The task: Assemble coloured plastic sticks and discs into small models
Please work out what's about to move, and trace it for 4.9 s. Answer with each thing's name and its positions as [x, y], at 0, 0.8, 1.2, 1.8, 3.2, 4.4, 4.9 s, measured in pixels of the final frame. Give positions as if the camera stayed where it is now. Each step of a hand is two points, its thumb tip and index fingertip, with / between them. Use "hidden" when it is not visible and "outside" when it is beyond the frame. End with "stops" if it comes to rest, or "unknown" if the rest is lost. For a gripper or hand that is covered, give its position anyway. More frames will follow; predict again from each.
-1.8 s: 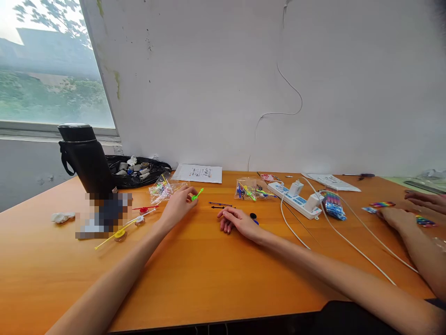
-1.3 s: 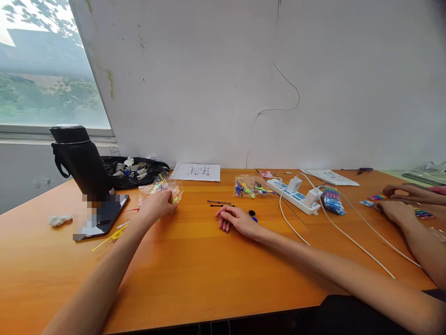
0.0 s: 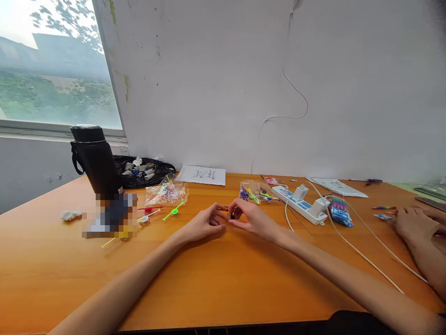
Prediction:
black plastic stick: [226, 211] [226, 211] [226, 211] [221, 220] [220, 213] hidden hidden
black plastic disc: [232, 216] [217, 210] [216, 204] [217, 206] [224, 210] [229, 217] [230, 222]
left hand: [226, 226]/[228, 215] [222, 216]/[221, 210] [219, 209]/[218, 204] [218, 207]/[220, 201] [226, 218]/[228, 206] [226, 217]/[231, 214] [228, 220]/[235, 218]
right hand: [231, 221]/[231, 215] [233, 222]/[228, 210] [235, 217]/[234, 218] [228, 221]/[228, 223] [225, 214]/[227, 216] [222, 220]/[221, 213] [223, 224]/[225, 224]

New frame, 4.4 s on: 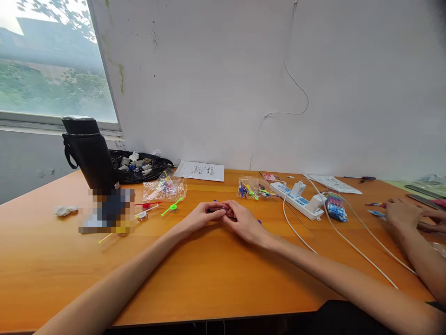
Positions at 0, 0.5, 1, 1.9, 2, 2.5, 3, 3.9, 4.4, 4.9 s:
black plastic stick: hidden hidden hidden [204, 212] [181, 216] [160, 224] [157, 224] [155, 223] stops
black plastic disc: [229, 213] [230, 218] [221, 214] [201, 206] [179, 210] [158, 220] stops
blue plastic stick: [216, 201] [216, 201] [216, 201] [216, 201] [216, 201] [216, 201] [216, 201] [216, 201] [216, 201] [222, 208]
blue plastic disc: [259, 221] [259, 221] [259, 221] [259, 221] [259, 221] hidden hidden [234, 214] [223, 207] [219, 204]
left hand: [226, 213]/[231, 210] [228, 216]/[234, 214] [227, 214]/[233, 214] [205, 208]/[203, 208] [185, 212]/[180, 215] [165, 220]/[155, 229] [164, 217]/[157, 222] [224, 216]/[226, 215] [225, 212]/[225, 212] [222, 206]/[222, 207]
right hand: [222, 216]/[220, 209] [223, 220]/[225, 220] [222, 217]/[223, 218] [225, 221]/[221, 225] [226, 224]/[221, 227] [236, 220]/[231, 222] [250, 228]/[247, 225] [231, 220]/[227, 214] [232, 214]/[228, 201] [226, 208]/[227, 209]

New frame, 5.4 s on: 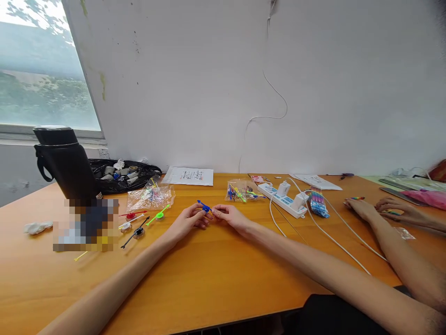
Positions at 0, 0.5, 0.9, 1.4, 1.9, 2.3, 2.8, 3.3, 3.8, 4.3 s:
blue plastic stick: [206, 207] [203, 207] [207, 215] [210, 218] [211, 220] [211, 221] [211, 221] [206, 210] [194, 219] [145, 241]
blue plastic disc: [206, 209] [205, 210] [205, 212] [207, 216] [208, 218] [208, 218] [208, 219] [206, 210] [194, 218] [146, 240]
left hand: [208, 210]/[209, 211] [210, 214]/[209, 211] [211, 214]/[211, 214] [211, 215]/[212, 222] [212, 220]/[213, 226] [213, 220]/[212, 227] [213, 219]/[212, 225] [207, 208]/[208, 211] [197, 213]/[200, 220] [153, 234]/[149, 239]
right hand: [212, 210]/[211, 215] [208, 212]/[210, 217] [208, 212]/[210, 210] [207, 217]/[205, 220] [207, 219]/[205, 222] [208, 220]/[206, 221] [209, 219]/[206, 221] [209, 216]/[204, 217] [208, 223]/[206, 228] [211, 226]/[208, 227]

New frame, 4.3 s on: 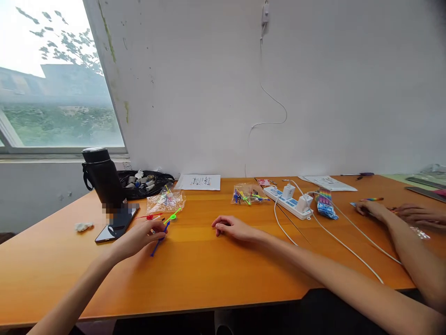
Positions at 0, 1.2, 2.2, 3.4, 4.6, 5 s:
blue plastic stick: [160, 238] hidden [151, 240] stops
clear plastic bag: [167, 202] [167, 202] [167, 202] [169, 200] [204, 200] [208, 201]
right hand: [215, 226]/[213, 228] [220, 227]/[216, 229] [236, 211]/[235, 214] [236, 211]/[236, 215] [222, 208]/[218, 205] [225, 204]/[220, 202]

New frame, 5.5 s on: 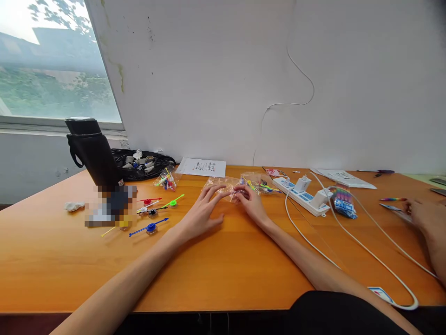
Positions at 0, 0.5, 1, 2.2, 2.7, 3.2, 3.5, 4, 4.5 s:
blue plastic stick: [149, 227] [149, 227] [149, 227] [149, 227] [149, 227] [145, 228] [143, 228] [144, 220] [158, 195]
blue plastic disc: [151, 227] [151, 227] [151, 227] [151, 227] [151, 227] [145, 229] [144, 228] [145, 221] [162, 194]
clear plastic bag: [224, 189] [223, 195] [220, 194] [220, 198] [225, 203] [231, 207] [228, 204] [230, 203] [221, 198]
left hand: [222, 214]/[234, 194] [209, 208]/[218, 182] [203, 203]/[211, 180] [211, 207]/[217, 183] unknown
right hand: [236, 194]/[234, 191] [233, 197]/[231, 195] [233, 198]/[230, 197] [247, 191]/[245, 181] [182, 210]/[174, 206] [149, 230]/[163, 226] [131, 241]/[152, 231] [143, 238]/[152, 233] [174, 194]/[171, 190]

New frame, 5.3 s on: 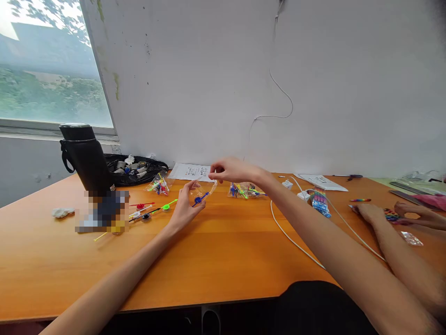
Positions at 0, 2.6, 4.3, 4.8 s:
green stick-and-disc model: [166, 207] [171, 185] [196, 196] hidden
left hand: [202, 200]/[198, 181] [210, 207]/[204, 194] [205, 203]/[200, 188] unknown
right hand: [211, 177]/[212, 182] [182, 189]/[185, 195] [172, 179]/[167, 183] [163, 215]/[158, 214]

